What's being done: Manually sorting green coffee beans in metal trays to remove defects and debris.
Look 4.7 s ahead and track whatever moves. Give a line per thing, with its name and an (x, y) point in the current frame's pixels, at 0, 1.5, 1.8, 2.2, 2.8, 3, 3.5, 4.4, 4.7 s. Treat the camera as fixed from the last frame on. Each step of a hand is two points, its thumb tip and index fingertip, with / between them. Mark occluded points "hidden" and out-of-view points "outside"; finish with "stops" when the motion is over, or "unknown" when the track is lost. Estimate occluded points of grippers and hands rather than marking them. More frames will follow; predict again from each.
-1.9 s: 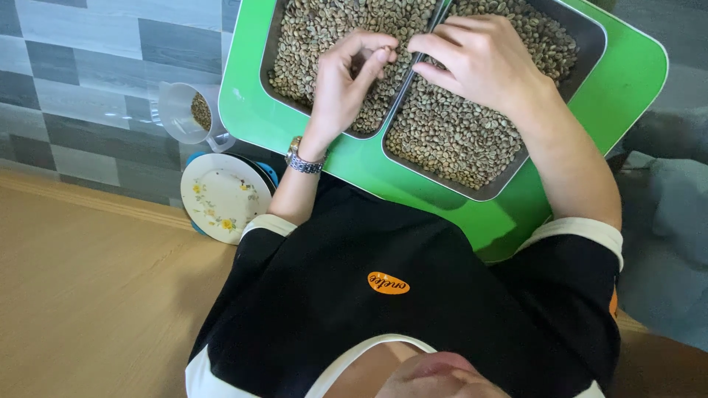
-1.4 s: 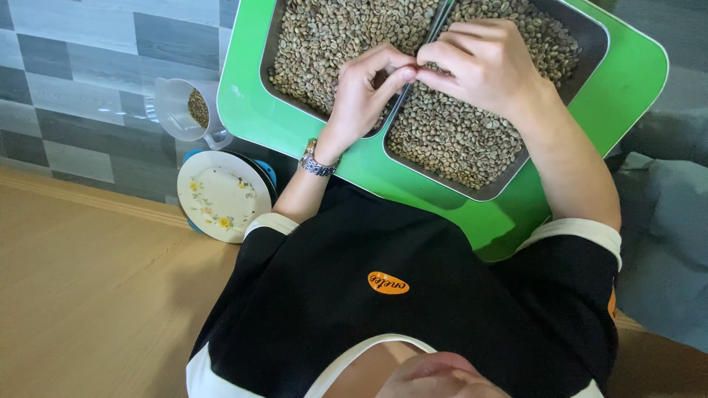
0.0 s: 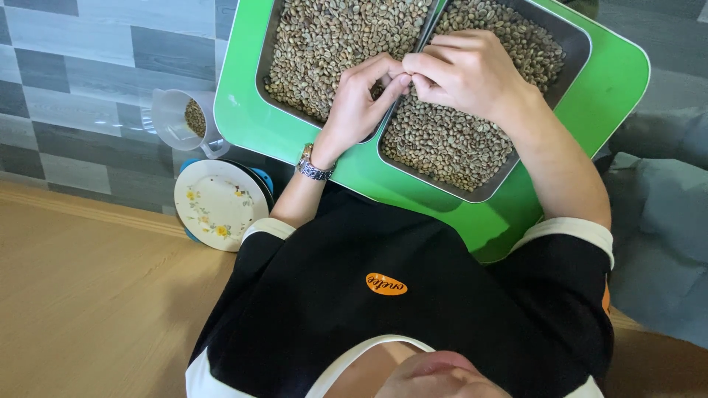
green coffee bean: (407, 74) (404, 67) (374, 51) hidden hidden hidden hidden hidden hidden
left hand: (408, 81)/(407, 85) (399, 75)/(400, 71) (374, 52)/(364, 58) (350, 51)/(338, 29) (366, 92)/(373, 67) (362, 88)/(372, 67) (363, 86)/(369, 61) (364, 74)/(359, 60) (364, 74)/(356, 68)
right hand: (419, 60)/(415, 63) (411, 53)/(418, 53) (426, 25)/(444, 32) (426, 31)/(441, 34) (426, 31)/(439, 34) (427, 34)/(439, 34) (420, 36)/(427, 45) (381, 70)/(386, 56) (377, 68)/(382, 60)

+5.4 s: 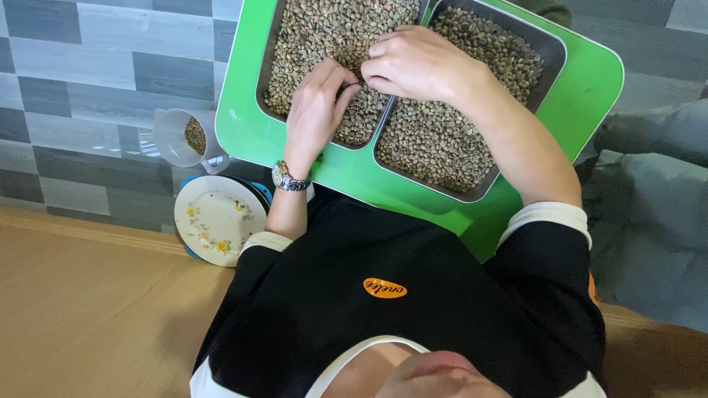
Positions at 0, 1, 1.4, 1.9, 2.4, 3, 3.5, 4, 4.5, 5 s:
green coffee bean: hidden hidden hidden (369, 62) (363, 79) (364, 69) hidden hidden hidden hidden
left hand: (356, 88)/(351, 84) (366, 92)/(363, 86) (366, 86)/(366, 80) (347, 71)/(353, 63) (354, 72)/(374, 64) (360, 75)/(378, 69) (447, 163)/(464, 145) (370, 103)/(371, 98) (357, 84)/(358, 70) (336, 70)/(351, 49)
right hand: (373, 78)/(384, 78) (383, 57)/(387, 54) (388, 56)/(390, 52) (377, 59)/(375, 51) (369, 77)/(368, 66) (367, 63)/(372, 62) unknown

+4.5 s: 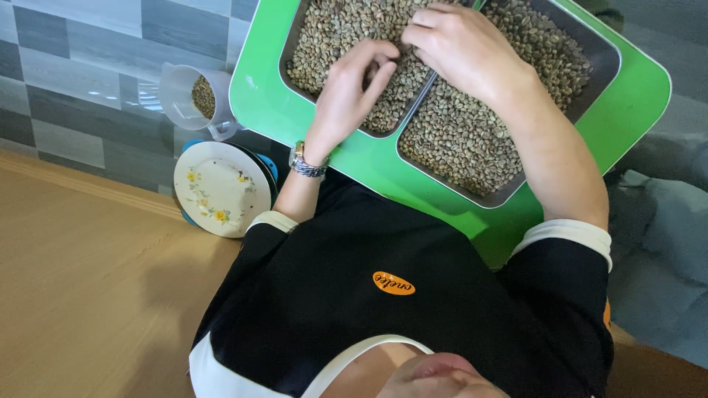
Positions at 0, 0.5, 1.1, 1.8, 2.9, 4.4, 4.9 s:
small handful of green coffee beans: hidden hidden (390, 71) (391, 72) (398, 83) stops
left hand: (390, 66)/(394, 51) (370, 48)/(388, 27) (371, 40)/(411, 36) (370, 38)/(409, 19) (379, 46)/(406, 33) (393, 45)/(408, 52) (392, 46)/(421, 31)
right hand: (420, 46)/(414, 41) (402, 43)/(401, 40) (399, 61)/(396, 57) (402, 72)/(400, 60) (403, 63)/(407, 61) (414, 61)/(409, 56) (411, 71)/(412, 68)

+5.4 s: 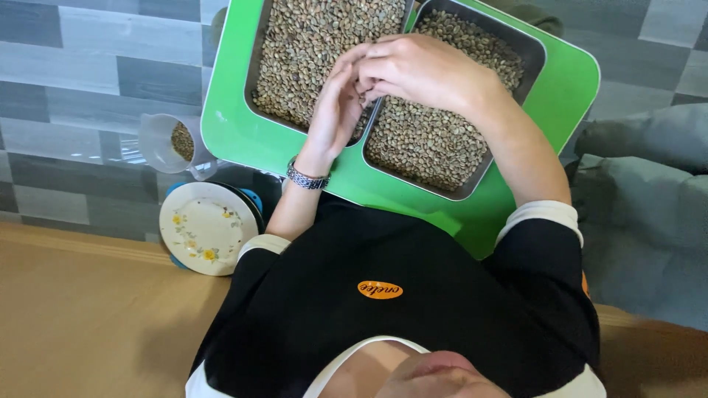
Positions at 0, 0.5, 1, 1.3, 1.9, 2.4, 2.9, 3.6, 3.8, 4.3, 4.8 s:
left hand: (351, 67)/(371, 47) (369, 78)/(382, 64) (361, 107)/(338, 52) (360, 106)/(349, 50) (358, 105)/(357, 60) (356, 104)/(349, 70) (351, 83)/(352, 69) (340, 88)/(347, 62) (331, 101)/(327, 68) (342, 85)/(342, 74) (338, 78)/(336, 70)
right hand: (376, 91)/(377, 85) (427, 77)/(426, 68) (435, 67)/(432, 27) (430, 56)/(454, 33) (389, 82)/(385, 64) (452, 23)/(460, 22) (460, 31)/(468, 24) unknown

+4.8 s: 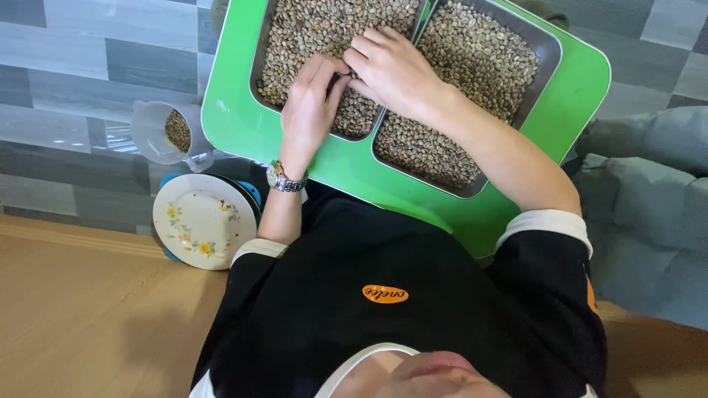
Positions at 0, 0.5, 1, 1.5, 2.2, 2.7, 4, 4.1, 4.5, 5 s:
left hand: (346, 80)/(344, 71) (345, 76)/(344, 67) (350, 81)/(347, 63) (348, 78)/(346, 65) (337, 70)/(335, 54) (333, 69)/(335, 47) (346, 82)/(350, 79) (343, 75)/(349, 68) (332, 64)/(338, 50) (340, 74)/(337, 62)
right hand: (355, 81)/(356, 61) (367, 69)/(366, 63) (374, 78)/(375, 45) (364, 75)/(365, 53) unknown

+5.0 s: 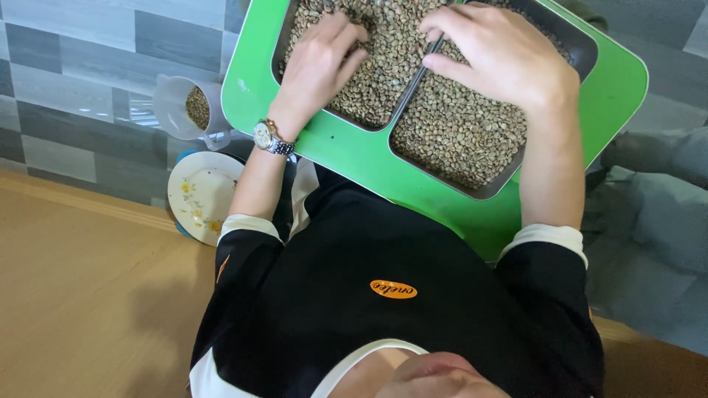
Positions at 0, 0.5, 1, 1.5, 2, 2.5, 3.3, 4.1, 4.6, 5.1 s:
green coffee bean: hidden hidden hidden hidden (400, 52) (413, 65) (450, 81) (443, 71) (451, 85) hidden
left hand: (362, 52)/(360, 38) (385, 39)/(403, 1) (370, 50)/(375, 24) (370, 38)/(371, 26) (398, 58)/(396, 53) (409, 66)/(411, 60) (443, 87)/(444, 85) (440, 79)/(445, 65) (446, 91)/(451, 82) (389, 53)/outside
right hand: (434, 55)/(432, 27) (438, 54)/(430, 30) (438, 53)/(430, 28) (437, 49)/(428, 26) (430, 52)/(423, 25) (413, 71)/(424, 57) (465, 79)/(469, 72) (473, 80)/(470, 60) (455, 85)/(462, 76) (502, 77)/(499, 58)

